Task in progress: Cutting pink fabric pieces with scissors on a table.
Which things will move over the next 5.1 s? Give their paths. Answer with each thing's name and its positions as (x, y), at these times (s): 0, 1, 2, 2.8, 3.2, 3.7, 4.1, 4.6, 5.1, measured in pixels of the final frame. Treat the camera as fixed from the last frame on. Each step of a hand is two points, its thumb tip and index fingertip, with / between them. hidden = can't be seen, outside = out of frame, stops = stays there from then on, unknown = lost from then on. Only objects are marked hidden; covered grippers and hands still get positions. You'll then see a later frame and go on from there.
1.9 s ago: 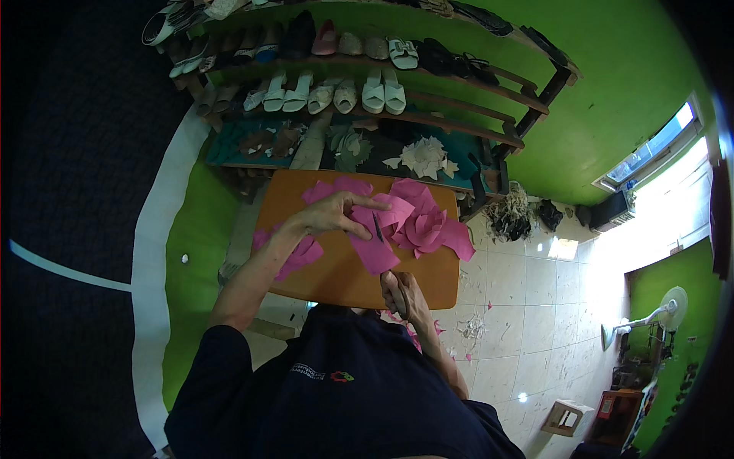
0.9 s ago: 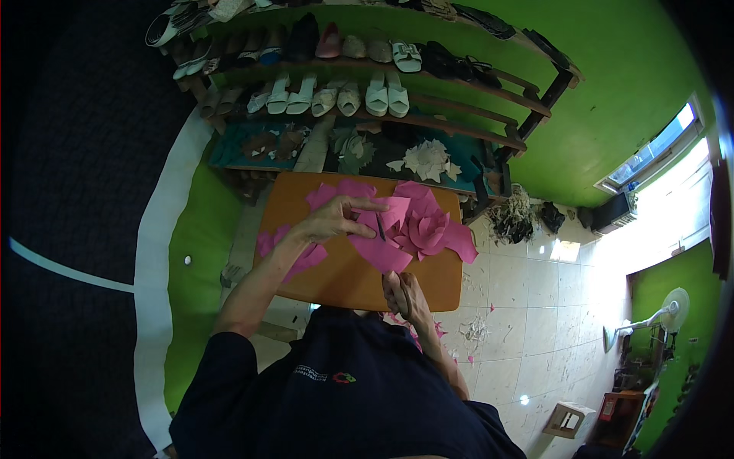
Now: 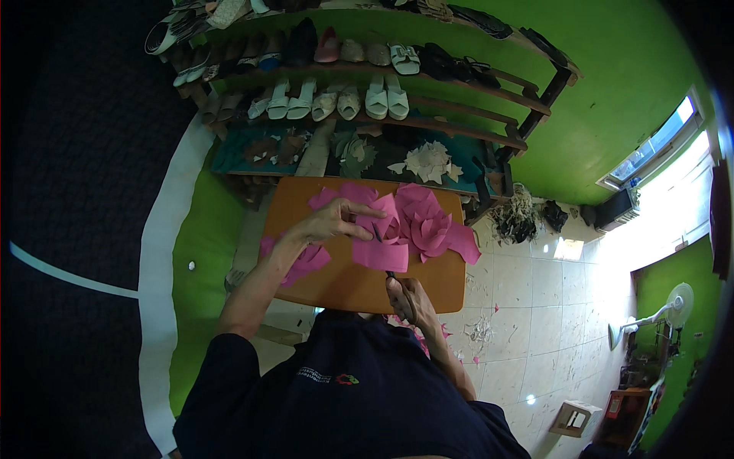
large dark scissors: (388, 269) (395, 264) (397, 258) (396, 260) (397, 258) (398, 258) (401, 256) stops
curved pink fabric piece: (380, 235) (389, 229) (392, 226) stops
left hand: (368, 239)/(385, 217) (377, 234)/(389, 211) (382, 235)/(396, 210) (378, 229)/(389, 208) (382, 225)/(390, 205) stops
right hand: (386, 280)/(396, 299) (393, 273)/(402, 293) (394, 266)/(399, 285) (390, 269)/(397, 286) (392, 265)/(403, 286) (394, 266)/(401, 287) (396, 265)/(398, 280) (397, 262)/(403, 280) (399, 261)/(405, 283)

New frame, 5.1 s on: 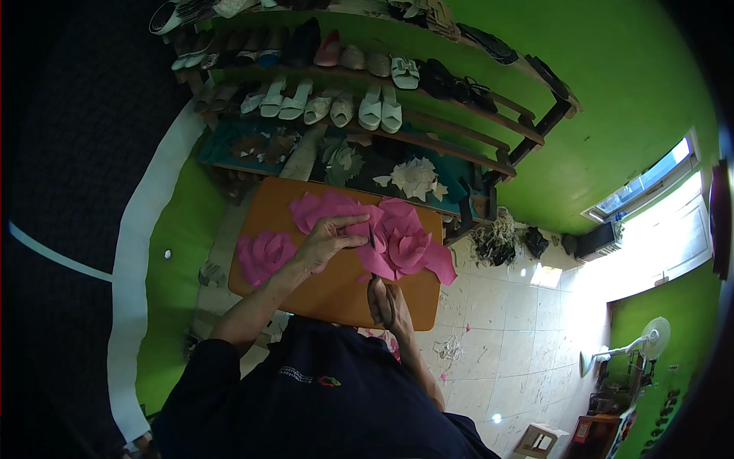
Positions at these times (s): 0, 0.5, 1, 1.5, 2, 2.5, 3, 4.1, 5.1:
large dark scissors: (375, 271) (375, 269) (375, 269) (379, 267) (381, 265) (379, 276) (401, 265) (372, 271) (371, 271)
curved pink fabric piece: (372, 241) (370, 239) (368, 239) (369, 242) (370, 247) (353, 257) (342, 267) (353, 214) (354, 219)
left hand: (363, 242)/(368, 218) (366, 239)/(365, 213) (363, 238)/(362, 215) (368, 245)/(365, 217) (371, 251)/(369, 224) (344, 234)/(352, 219) (355, 265)/(376, 226) (362, 226)/(352, 203) (358, 226)/(354, 212)
right hand: (373, 280)/(377, 302) (371, 277)/(379, 301) (369, 277)/(375, 302) (370, 272)/(376, 295) (370, 268)/(373, 293) (372, 279)/(374, 301) (377, 272)/(384, 280) (359, 278)/(366, 290) (359, 280)/(367, 300)

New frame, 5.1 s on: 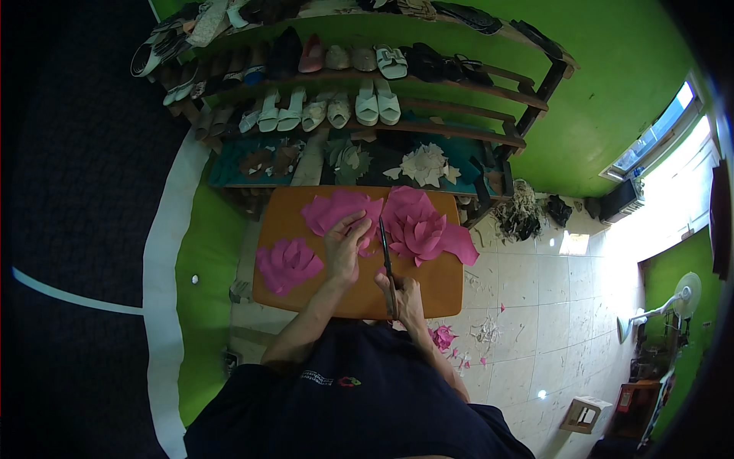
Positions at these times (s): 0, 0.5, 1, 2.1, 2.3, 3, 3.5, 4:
curved pink fabric piece: (362, 218) (367, 224) (370, 230) (362, 238) (362, 236) (362, 239) (367, 240) (373, 242)
left hand: (367, 224)/(362, 211) (370, 231)/(368, 210) (378, 236)/(374, 213) (371, 239)/(367, 213) (369, 247)/(372, 215) (368, 257)/(377, 220) (370, 248)/(375, 221) (379, 243)/(377, 216)

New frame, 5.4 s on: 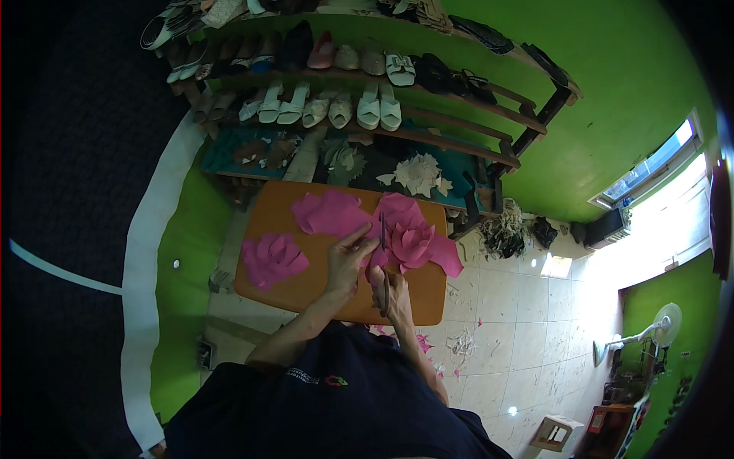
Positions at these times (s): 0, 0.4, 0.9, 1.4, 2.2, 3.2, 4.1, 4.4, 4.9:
curved pink fabric piece: (374, 242) (372, 243) (364, 235) (351, 225) (355, 226) (357, 231) (358, 239) stops
left hand: (375, 242)/(369, 225) (372, 244)/(366, 225) (364, 241)/(359, 222) (356, 237)/(354, 221) (362, 238)/(359, 218) (360, 246)/(359, 213) (359, 249)/(361, 220) stops
right hand: (375, 267)/(375, 287) (377, 265)/(379, 287) (374, 267)/(381, 292) (370, 275)/(371, 297) (368, 273)/(376, 301) (370, 280)/(380, 303) stops

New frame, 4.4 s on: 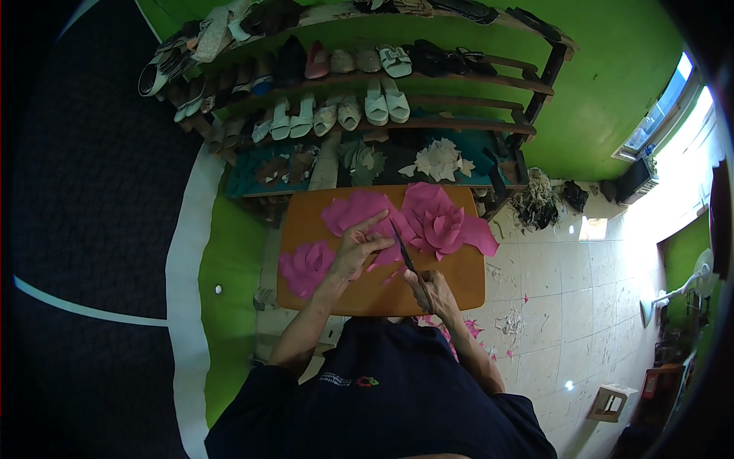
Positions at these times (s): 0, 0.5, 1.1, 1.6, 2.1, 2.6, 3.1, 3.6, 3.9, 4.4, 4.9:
large dark scissors: (409, 264) (411, 263) (411, 258) (412, 259) (408, 261) (405, 267) (404, 268) (405, 272) (405, 280) (413, 291) (440, 303)
curved pink fabric piece: (388, 233) (390, 234) (396, 234) (398, 235) (384, 246) (380, 250) (379, 253) (381, 261) (360, 262) (306, 246) (311, 263)
left hand: (390, 244)/(387, 215) (392, 245)/(389, 213) (394, 235)/(388, 211) (399, 239)/(387, 217) (388, 228)/(381, 216) (389, 239)/(383, 220) (390, 242)/(384, 224) (395, 258)/(387, 240) (374, 280)/(361, 249) (306, 264)/(300, 226) (339, 278)/(323, 264)
right hand: (403, 272)/(418, 295) (404, 271)/(420, 294) (408, 264)/(415, 290) (409, 260)/(409, 284) (406, 265)/(408, 293) (395, 276)/(405, 286) (394, 280)/(404, 287) (395, 281)/(409, 296) (398, 289)/(415, 308) (405, 301)/(418, 313) (436, 308)/(446, 330)

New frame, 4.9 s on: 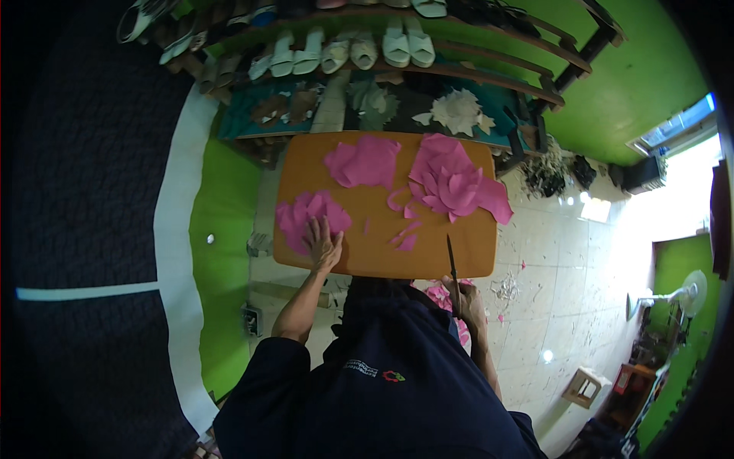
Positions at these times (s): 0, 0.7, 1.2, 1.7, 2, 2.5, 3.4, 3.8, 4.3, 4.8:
large dark scissors: (453, 273) (469, 294) (471, 282) (475, 282) (469, 277) (455, 267) (438, 260) (434, 223) (426, 218) (436, 256)
wide pink fabric piece: (367, 162) (367, 162) (367, 162) (367, 162) (367, 162) (367, 162) (373, 165) (404, 215) (375, 181) (360, 164)
bunch of pink fabric scraps: (404, 224) (436, 247) hidden hidden hidden hidden hidden hidden hidden hidden
left hand: (343, 231)/(326, 214) (433, 269)/(434, 247) (385, 237)/(366, 221) (440, 323)/(446, 317) (409, 239)/(410, 232) (362, 181)/(346, 169) (361, 182)/(346, 169) (381, 229)/(384, 215) (353, 188)/(355, 161) (329, 190)/(305, 177)
right hand: (449, 280)/(455, 302) (462, 300)/(462, 322) (463, 290)/(463, 309) (468, 287)/(466, 308) (463, 282)/(463, 302) (447, 274)/(452, 293) (429, 262)/(435, 282) (423, 223)/(419, 237) (410, 235)/(417, 236) (426, 269)/(432, 275)

